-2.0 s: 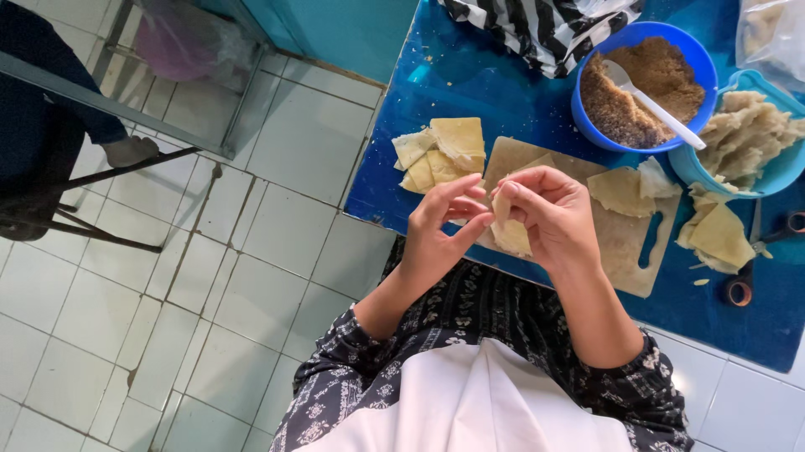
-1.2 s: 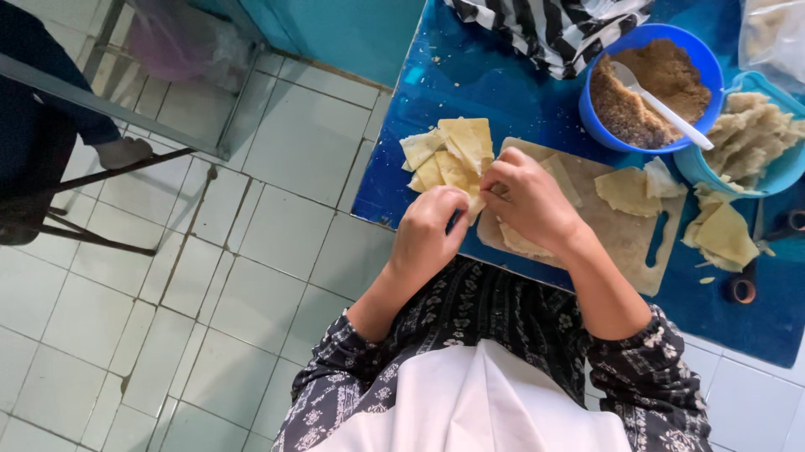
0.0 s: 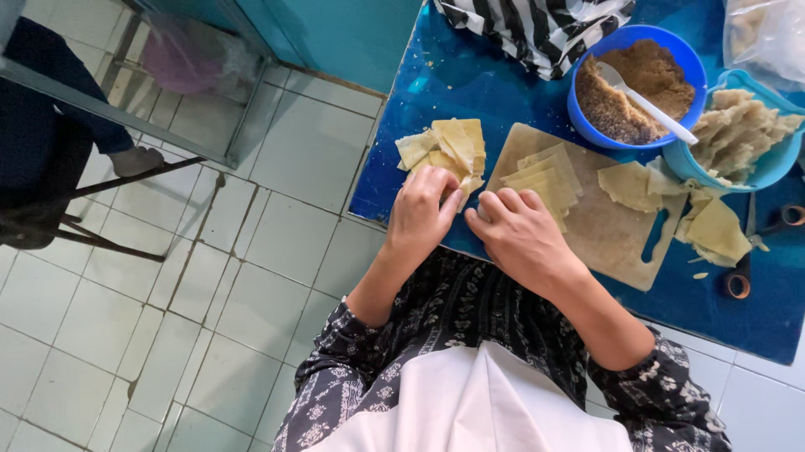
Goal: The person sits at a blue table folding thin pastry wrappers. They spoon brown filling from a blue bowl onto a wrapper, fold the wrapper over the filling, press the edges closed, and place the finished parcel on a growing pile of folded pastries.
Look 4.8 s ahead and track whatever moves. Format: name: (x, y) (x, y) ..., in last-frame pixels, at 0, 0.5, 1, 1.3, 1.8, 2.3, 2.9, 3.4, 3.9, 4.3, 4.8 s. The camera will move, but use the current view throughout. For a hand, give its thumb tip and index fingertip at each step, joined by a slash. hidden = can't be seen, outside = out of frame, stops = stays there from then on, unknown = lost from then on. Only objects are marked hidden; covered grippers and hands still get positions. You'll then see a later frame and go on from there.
thin square pastry wrapper: hidden hidden hidden hidden hidden hidden hidden (459, 142) (475, 136) (476, 139) (433, 123)
pale torn pastry wrapper: (467, 188) (469, 215) (490, 216) (502, 200) (507, 236) (551, 257) (654, 202) stops
left hand: (462, 192)/(454, 187) (463, 217)/(467, 189) (473, 210)/(477, 174) (460, 202)/(496, 193) (489, 245)/(502, 208) (522, 253)/(530, 220) (450, 138)/(446, 114) (458, 130)/(457, 123) (471, 148)/(468, 128) (466, 147)/(466, 136) (412, 125)/(415, 116)
right hand: (486, 240)/(471, 216) (499, 208)/(490, 187) (517, 214)/(509, 209) (486, 237)/(479, 215) (526, 231)/(525, 221) (581, 258)/(577, 248) (664, 201)/(666, 192) (464, 141)/(472, 129) (477, 135)/(474, 127) (491, 138)/(488, 112) (487, 135)/(490, 108)

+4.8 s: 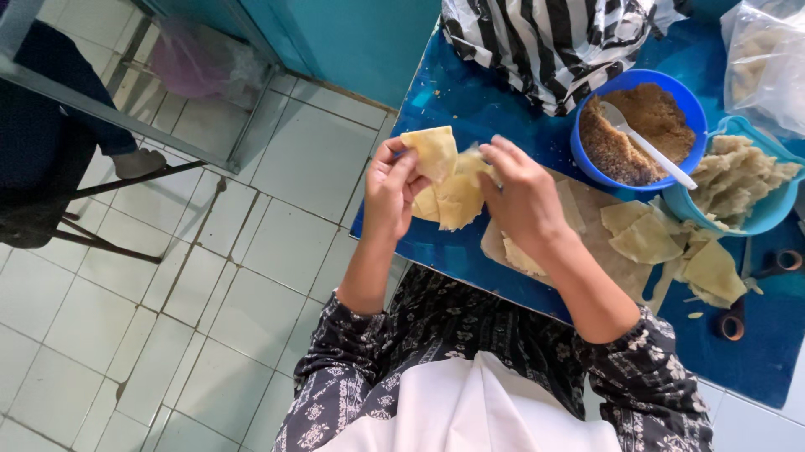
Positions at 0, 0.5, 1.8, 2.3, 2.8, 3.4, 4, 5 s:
thin square pastry wrapper: (431, 151) (467, 179) (572, 203) (524, 277) (537, 268) (544, 266) stops
left hand: (411, 152)/(415, 143) (460, 199)/(456, 168) (455, 182)/(456, 164) (510, 264)/(520, 256) (519, 264)/(519, 251) (514, 254)/(502, 220) (512, 251)/(504, 220) (519, 266)/(524, 253)
right hand: (485, 167)/(489, 142) (481, 186)/(483, 182) (605, 202)/(594, 199) (555, 288)/(558, 267) (548, 271)/(552, 265) (687, 251)/(724, 227) (698, 233)/(717, 221) (584, 276)/(563, 236)

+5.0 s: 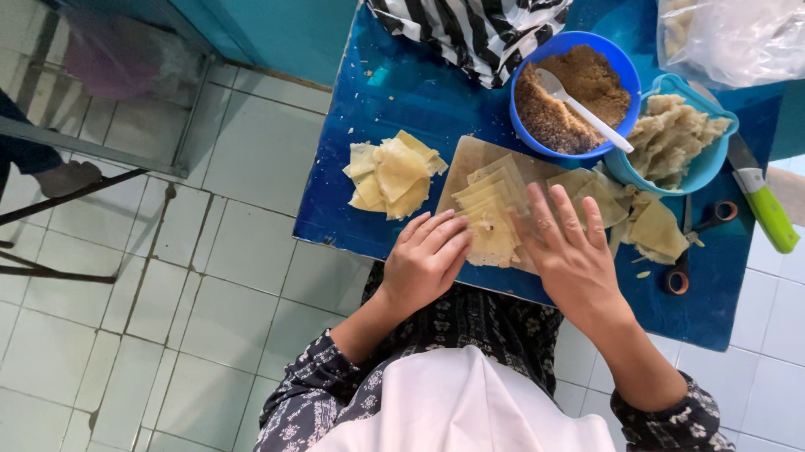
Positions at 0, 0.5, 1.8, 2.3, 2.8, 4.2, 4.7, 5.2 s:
left hand: (466, 247)/(469, 233) (466, 247)/(470, 232) (467, 251)/(470, 232) (467, 251)/(471, 233) (466, 251)/(471, 232) (464, 216)/(473, 191) (462, 219)/(473, 191) (467, 215)/(477, 185)
right hand: (531, 249)/(506, 211) (546, 233)/(515, 196) (516, 244)/(494, 213) (524, 252)/(493, 220) (527, 234)/(499, 197) (537, 232)/(508, 193) (531, 220)/(506, 180) (535, 212)/(510, 169)

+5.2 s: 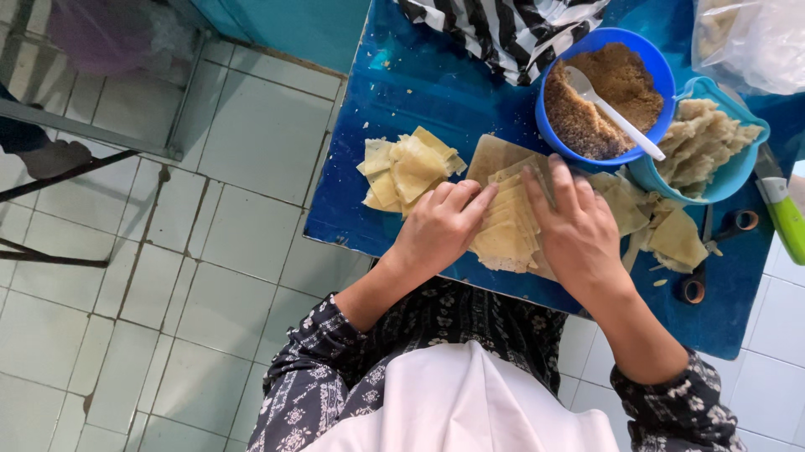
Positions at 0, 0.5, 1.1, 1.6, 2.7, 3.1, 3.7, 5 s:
right hand: (553, 214)/(530, 169) (555, 214)/(536, 162) (553, 213)/(531, 157) (680, 230)/(690, 185) (736, 214)/(710, 188) (557, 240)/(529, 193) (562, 225)/(536, 174) (681, 229)/(679, 191)

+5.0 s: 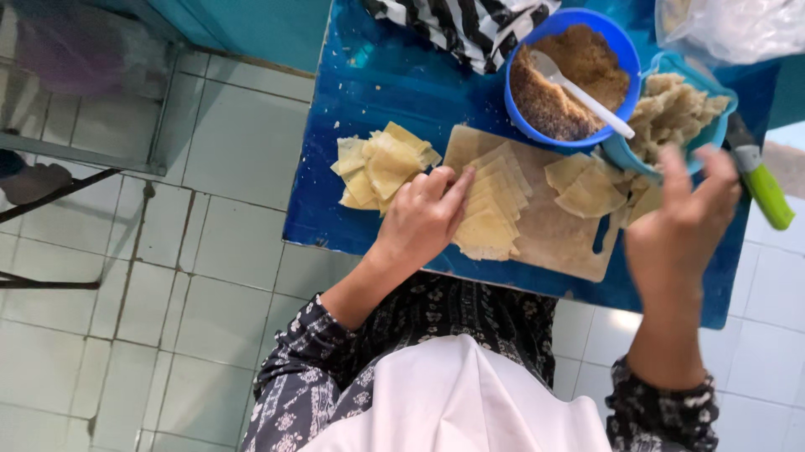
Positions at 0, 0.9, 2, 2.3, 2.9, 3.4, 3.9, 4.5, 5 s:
thin square pastry wrapper: (487, 236) (487, 236) (487, 236) (487, 236) (487, 236) (487, 236) (485, 235) (537, 243) (567, 244)
pale torn pastry wrapper: (591, 193) (602, 205) (662, 229) stops
left hand: (464, 200)/(472, 168) (458, 199)/(469, 167) (466, 204)/(457, 202) (469, 206)/(457, 204) (462, 206)/(459, 203) (457, 212)/(455, 200) (456, 211)/(454, 198) (454, 210)/(454, 198) (527, 245)/(517, 245)
right hand: (661, 203)/(656, 165) (590, 220)/(582, 180) (522, 240)/(500, 213) (515, 241)/(480, 213) (535, 243)/(517, 222) (512, 270)/(493, 249) (505, 260)/(489, 236) (570, 263)/(547, 235) (599, 230)/(605, 222)

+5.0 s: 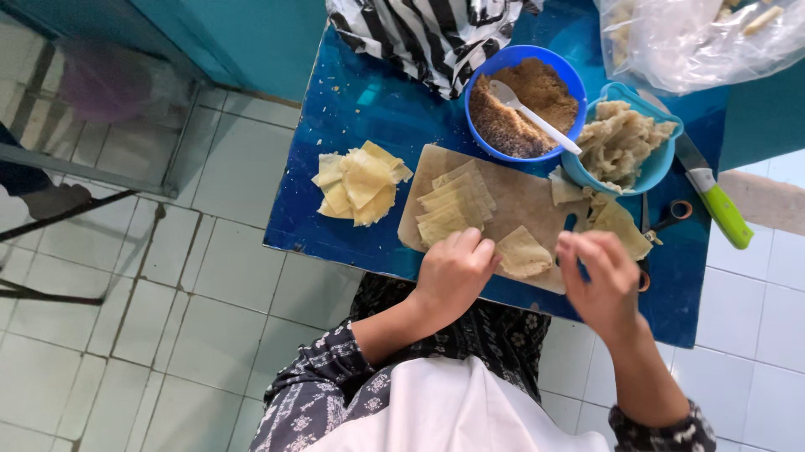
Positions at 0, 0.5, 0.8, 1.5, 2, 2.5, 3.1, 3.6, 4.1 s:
white plastic spoon: (533, 118) (542, 103) (540, 86) (590, 121) (577, 274) (562, 284) (579, 268) (569, 91) (540, 102)
left hand: (497, 258)/(486, 258) (486, 256)/(492, 245) (496, 255)/(505, 242) (494, 253)/(505, 225) (496, 254)/(505, 225) (494, 258)/(504, 214) (499, 259)/(509, 218) (504, 260)/(515, 229) (505, 260)/(508, 236)
right hand: (562, 244)/(565, 234) (583, 114)/(589, 112) (558, 76)/(547, 81) (637, 118)/(618, 121) (611, 281)/(590, 272) (586, 298)/(575, 285) (618, 271)/(599, 268) (595, 89)/(608, 94) (543, 264)/(557, 267)

